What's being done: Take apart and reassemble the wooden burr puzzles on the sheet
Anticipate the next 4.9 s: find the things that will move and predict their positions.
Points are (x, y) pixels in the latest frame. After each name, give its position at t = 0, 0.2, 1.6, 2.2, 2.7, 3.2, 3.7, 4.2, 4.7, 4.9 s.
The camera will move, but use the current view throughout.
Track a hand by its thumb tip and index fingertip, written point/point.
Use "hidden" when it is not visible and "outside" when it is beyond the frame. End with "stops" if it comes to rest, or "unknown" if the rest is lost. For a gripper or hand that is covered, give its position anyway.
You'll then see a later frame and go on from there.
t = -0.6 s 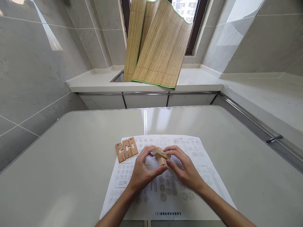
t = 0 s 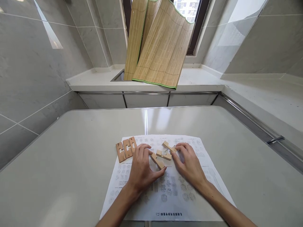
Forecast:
flat brown wooden plate with C-shaped notch: (121, 152) (121, 152) (121, 152) (121, 152) (121, 152) (125, 152) (127, 150) (150, 156) (151, 162) (152, 160)
flat brown wooden plate with C-shaped notch: (127, 148) (127, 148) (127, 148) (127, 148) (127, 148) (130, 149) (132, 148) (156, 157) stops
flat brown wooden plate with closed slot: (133, 144) (133, 144) (133, 144) (133, 144) (133, 144) (136, 146) (137, 146) (162, 156) (168, 153) (168, 153)
pale notched wooden bar: (158, 161) (158, 160) (105, 164) (111, 165) stops
pale notched wooden bar: (164, 155) (163, 156) (109, 160) (116, 161) stops
pale notched wooden bar: (169, 148) (167, 152) (114, 157) (120, 158) stops
left hand: (164, 166)/(155, 157) (163, 166)/(157, 154) (119, 163)/(106, 148) (125, 165)/(114, 148) (121, 144)/(118, 141) (132, 156)/(125, 141) (135, 154)/(136, 143) (158, 166)/(161, 153) (160, 171)/(157, 147) (160, 167)/(156, 146)
right hand: (174, 152)/(174, 151) (171, 156)/(172, 155) (169, 166)/(164, 155) (168, 165)/(163, 158) (168, 164)/(163, 161) (167, 164)/(162, 161) (166, 165)/(162, 161) (167, 165)/(162, 155) (172, 158)/(169, 153) (172, 157)/(170, 150)

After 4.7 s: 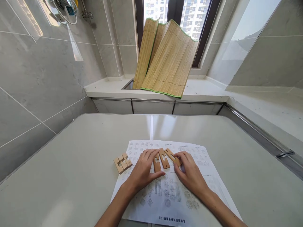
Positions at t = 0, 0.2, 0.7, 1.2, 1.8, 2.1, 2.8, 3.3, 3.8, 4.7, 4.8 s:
flat brown wooden plate with C-shaped notch: (157, 164) (157, 162) (154, 155) (162, 157) (169, 162) (167, 159) (165, 159) (165, 157) (162, 159) (153, 151) (152, 150)
flat brown wooden plate with C-shaped notch: (164, 159) (163, 159) (160, 151) (160, 151) (160, 151) (160, 151) (160, 151) (160, 151) (160, 151) (166, 165) (166, 165)
flat brown wooden plate with closed slot: (172, 157) (172, 156) (173, 151) (174, 152) (173, 153) (173, 152) (171, 153) (165, 158) (164, 156) (152, 147) (151, 146)
left hand: (165, 174)/(162, 150) (165, 170)/(161, 149) (143, 147)/(162, 149) (165, 159)/(169, 171) (168, 164)/(173, 176) (166, 161)/(171, 171) (165, 160)/(168, 170) (165, 160)/(166, 171) (162, 157)/(163, 169) (156, 151)/(161, 154) (154, 151)/(160, 153)
right hand: (176, 163)/(174, 157) (177, 162)/(175, 155) (179, 156)/(176, 157) (178, 158)/(176, 160) (179, 160)/(175, 155) (179, 161)/(174, 153) (177, 164)/(172, 152) (172, 169)/(166, 156) (172, 169)/(171, 151) (172, 170)/(167, 162) (170, 170)/(166, 160)

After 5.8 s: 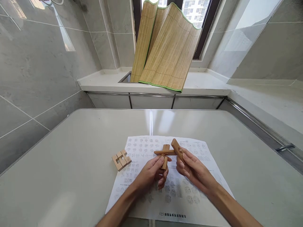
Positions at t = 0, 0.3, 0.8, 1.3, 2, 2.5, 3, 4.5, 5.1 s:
flat brown wooden plate with C-shaped notch: (165, 157) (165, 161) (166, 164) (168, 166) (168, 169) (169, 170) (171, 170) (199, 140) (200, 142)
flat brown wooden plate with C-shaped notch: (178, 149) (176, 153) (174, 153) (171, 154) (170, 157) (170, 161) (168, 161) (201, 142) (200, 142)
flat brown wooden plate with closed slot: (165, 153) (164, 154) (163, 153) (162, 155) (162, 159) (162, 162) (173, 163) (198, 142) (198, 142)
left hand: (166, 157)/(171, 162) (165, 157)/(173, 163) (166, 158)/(173, 165) (170, 166)/(171, 172) (170, 170)/(171, 177) (172, 174)/(169, 183) (172, 175)/(170, 184) (169, 162)/(162, 177) (129, 157)/(125, 161)
right hand: (183, 154)/(174, 150) (182, 156)/(172, 150) (181, 155)/(173, 150) (178, 158)/(175, 163) (176, 159)/(171, 162) (177, 162)/(173, 168) (177, 164)/(173, 171) (200, 141)/(199, 143) (177, 156)/(178, 162)

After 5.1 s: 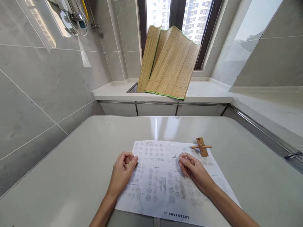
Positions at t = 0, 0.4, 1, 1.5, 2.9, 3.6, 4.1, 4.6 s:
pale notched wooden bar: (127, 163) (127, 165) (166, 172) (165, 165) (171, 163) (164, 154) (165, 156) (169, 160)
pale notched wooden bar: (131, 160) (130, 161) (169, 170) (171, 166) (172, 160) (163, 150) (164, 152) (168, 155)
pale notched wooden bar: (135, 158) (134, 159) (173, 169) (177, 166) hidden (171, 163) (175, 159) (175, 161)
left hand: (137, 157)/(133, 161) (136, 164)/(129, 154) (176, 181)/(172, 161) (172, 179)/(168, 158) (178, 178)/(173, 157) (170, 162)/(162, 147) (171, 163)/(163, 148) (175, 170)/(168, 151)
right hand: (180, 157)/(181, 163) (178, 159)/(179, 164) (179, 159)/(179, 163) (175, 173)/(177, 168) (176, 164)/(175, 161) (174, 171)/(172, 166) (178, 164)/(174, 157) (178, 165)/(175, 160)

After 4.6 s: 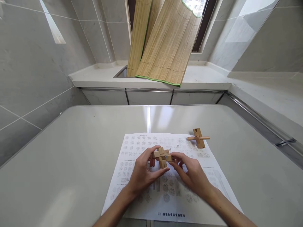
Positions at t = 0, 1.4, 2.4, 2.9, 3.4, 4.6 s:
pale notched wooden bar: (162, 159) (165, 164) (186, 139) stops
pale notched wooden bar: (161, 153) (163, 163) (187, 138) stops
pale notched wooden bar: (169, 158) (168, 166) (188, 141) stops
left hand: (170, 169)/(162, 148) (170, 177)/(170, 153) (162, 158)/(161, 150) (162, 158)/(162, 156) stops
right hand: (172, 163)/(170, 157) (173, 163)/(177, 175) (189, 140)/(190, 144) (180, 147)/(184, 152) (199, 138)/(203, 151) (198, 139)/(201, 142)

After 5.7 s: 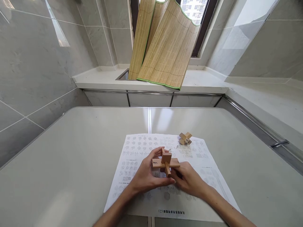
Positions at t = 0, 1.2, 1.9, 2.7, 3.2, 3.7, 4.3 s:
flat brown wooden plate with C-shaped notch: (164, 163) (161, 160) (162, 153) (164, 152) (163, 151) (167, 146) (168, 149)
flat brown wooden plate with C-shaped notch: (166, 158) (173, 158) (171, 157) (171, 158) (170, 158) (169, 158) (141, 140)
flat brown wooden plate with closed slot: (168, 170) (169, 165) (167, 159) (167, 158) (168, 155) (172, 149) (173, 151)
left hand: (175, 184)/(167, 148) (175, 185)/(167, 149) (169, 173)/(166, 157) (163, 159)/(166, 158) (163, 159)/(164, 159) (164, 160)/(165, 158) (138, 142)/(139, 140)
right hand: (167, 171)/(170, 181) (174, 161)/(179, 174) (173, 160)/(177, 171) (174, 162)/(175, 173) (174, 161)/(172, 169) (176, 157)/(174, 165) (177, 153)/(174, 161)

